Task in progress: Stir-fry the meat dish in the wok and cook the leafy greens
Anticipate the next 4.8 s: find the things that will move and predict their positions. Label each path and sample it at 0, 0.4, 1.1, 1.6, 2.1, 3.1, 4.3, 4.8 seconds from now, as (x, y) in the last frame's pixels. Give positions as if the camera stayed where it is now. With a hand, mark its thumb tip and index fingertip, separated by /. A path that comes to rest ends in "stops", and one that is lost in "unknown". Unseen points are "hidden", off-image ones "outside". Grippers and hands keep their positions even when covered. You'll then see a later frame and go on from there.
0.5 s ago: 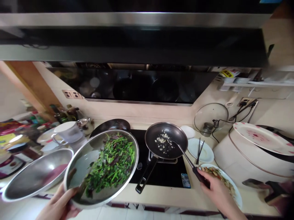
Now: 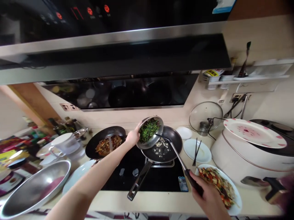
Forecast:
black-handled spatula: (180, 160) (180, 160) (175, 149) (175, 157) (179, 155) hidden (166, 146) (172, 144)
steel colander bowl: (150, 132) (159, 126) (157, 127) (153, 130) (154, 130) (154, 124) (154, 132) (154, 132)
leafy greens: (149, 130) (159, 141) (160, 150) stops
left hand: (138, 133)/(139, 122) (147, 131)/(154, 121) (144, 133)/(156, 126) (139, 135)/(148, 123) (140, 133)/(147, 121) (142, 132)/(153, 125) (138, 133)/(139, 120) (143, 134)/(147, 121)
right hand: (195, 186)/(188, 171) (194, 178)/(185, 166) (189, 163)/(180, 153) (193, 176)/(183, 165) (195, 171)/(184, 161) unknown

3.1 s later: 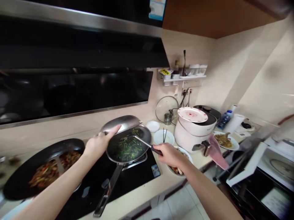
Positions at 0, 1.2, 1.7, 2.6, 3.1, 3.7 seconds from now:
black-handled spatula: hidden (136, 144) (141, 140) (147, 141) (146, 148) (142, 153)
steel colander bowl: (120, 125) (122, 133) (122, 134) (125, 125) (121, 130) (121, 126)
left hand: (106, 137)/(119, 127) (102, 139)/(101, 124) (109, 138)/(111, 123) (109, 139)/(113, 124) (106, 141)/(108, 125) (105, 140)/(106, 124)

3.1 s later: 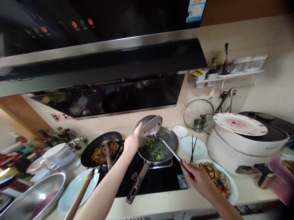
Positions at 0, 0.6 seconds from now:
black-handled spatula: (171, 151) (167, 156)
right hand: (189, 168)/(180, 156) (188, 174)/(176, 164)

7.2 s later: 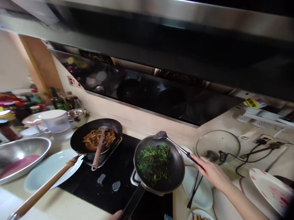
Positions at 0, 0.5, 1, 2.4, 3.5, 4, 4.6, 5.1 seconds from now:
black-handled spatula: (179, 147) (173, 173) hidden (177, 187) (179, 154) (170, 183) (165, 183) (180, 168)
leafy greens: (154, 163) (152, 162) hidden (150, 163) (150, 162) (147, 169) (143, 165) (147, 165)
right hand: (201, 166)/(190, 156) (199, 204)/(187, 185) unknown

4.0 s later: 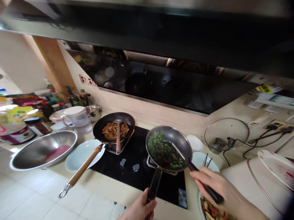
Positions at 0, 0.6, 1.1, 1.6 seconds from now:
black-handled spatula: (186, 160) (183, 159) (192, 150) (181, 172)
right hand: (195, 179)/(187, 175) (198, 181)/(191, 175) (203, 152)/(201, 151) outside/(194, 216)

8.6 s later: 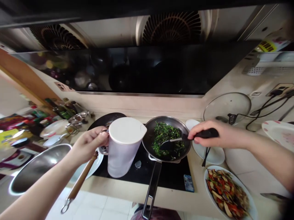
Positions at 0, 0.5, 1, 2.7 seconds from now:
black-handled spatula: (185, 139) (196, 134) (195, 137) (200, 145)
clear water pitcher with white lid: (124, 147) (139, 148) (142, 152) (137, 143)
left hand: (109, 133)/(107, 139) (134, 135)/(126, 141) (154, 132)/(148, 137) (150, 124)/(143, 128)
right hand: (202, 141)/(194, 141) (211, 134)/(203, 135) (213, 127)/(208, 129) (219, 157)/(210, 158)

